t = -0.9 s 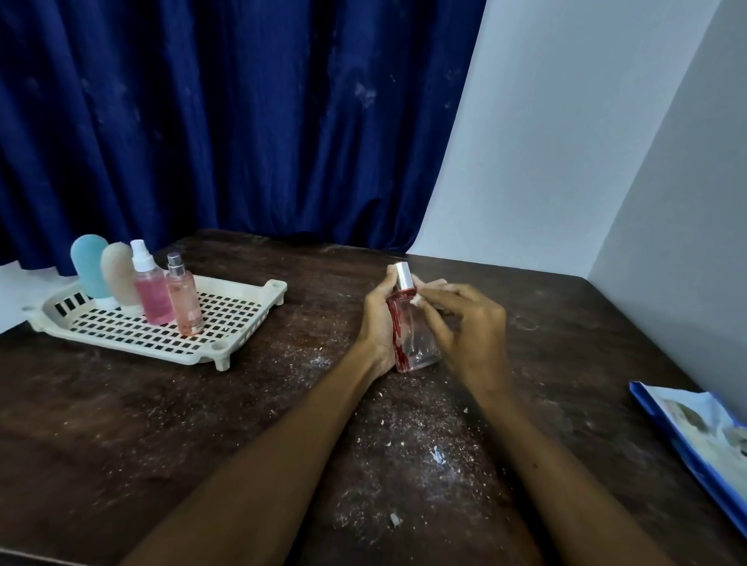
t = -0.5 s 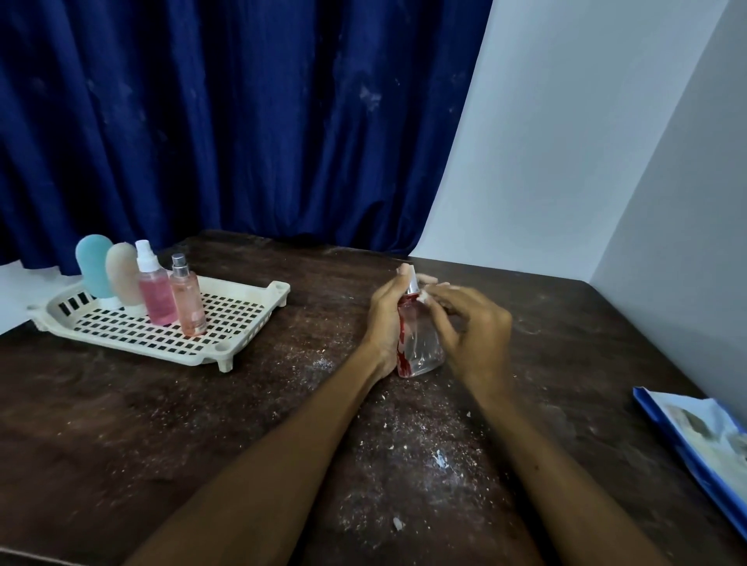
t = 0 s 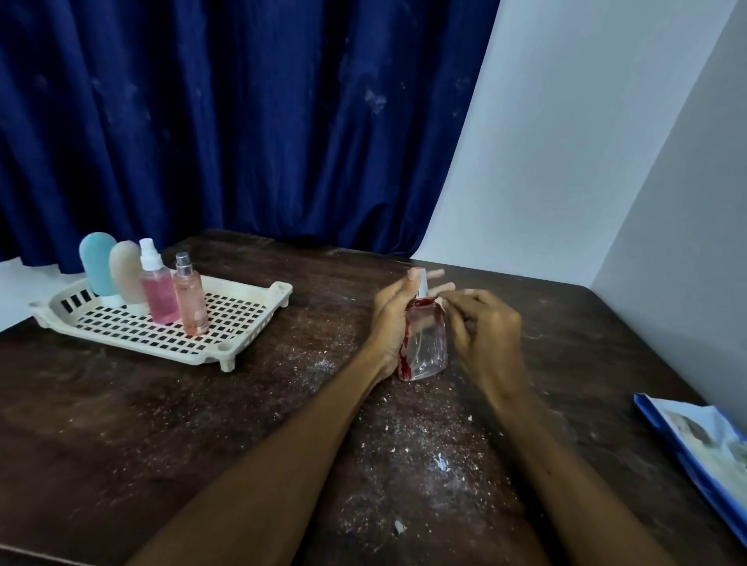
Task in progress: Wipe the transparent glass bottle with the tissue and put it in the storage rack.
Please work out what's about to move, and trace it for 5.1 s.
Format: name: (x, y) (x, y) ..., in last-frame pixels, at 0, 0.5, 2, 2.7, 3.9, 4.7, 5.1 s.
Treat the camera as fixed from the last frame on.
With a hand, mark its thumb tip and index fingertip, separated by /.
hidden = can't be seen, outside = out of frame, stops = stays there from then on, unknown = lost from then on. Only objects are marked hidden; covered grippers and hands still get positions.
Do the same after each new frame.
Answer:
clear glass perfume bottle with red edges: (423, 335) (424, 336) (407, 325) (406, 323) (420, 329) (398, 296) (381, 311)
small crumpled white tissue: (440, 301) (435, 304) (442, 343) (430, 335) (443, 316) (455, 330) (448, 334)
left hand: (419, 272)/(439, 277) (420, 273)/(441, 293) (383, 270)/(400, 284) (387, 269)/(403, 283) (401, 264)/(426, 288) (418, 279)/(410, 284) (395, 322)/(379, 314)
right hand: (450, 306)/(444, 295) (443, 313)/(438, 297) (429, 342)/(431, 339) (416, 336)/(414, 329) (448, 307)/(447, 301) (461, 320)/(459, 317) (453, 325)/(452, 322)

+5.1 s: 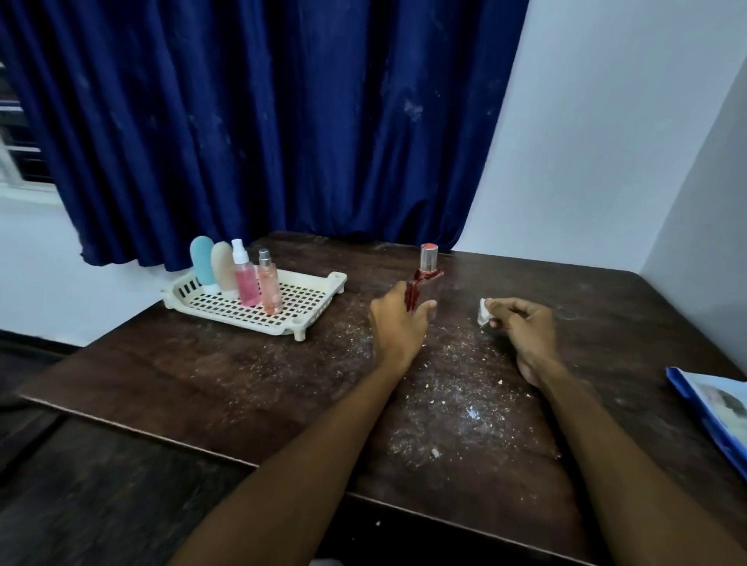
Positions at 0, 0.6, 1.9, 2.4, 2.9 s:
clear glass perfume bottle with red edges: (423, 292) (296, 265) (305, 289) stops
small crumpled white tissue: (483, 313) (482, 318) (485, 322) (650, 372) outside
left hand: (434, 301)/(421, 295) (308, 272)/(295, 279) (483, 316)/(477, 297) (653, 379)/(645, 374) outside
right hand: (487, 305)/(487, 302) (483, 309)/(483, 307) (494, 315)/(488, 313) (659, 374)/(654, 366) outside

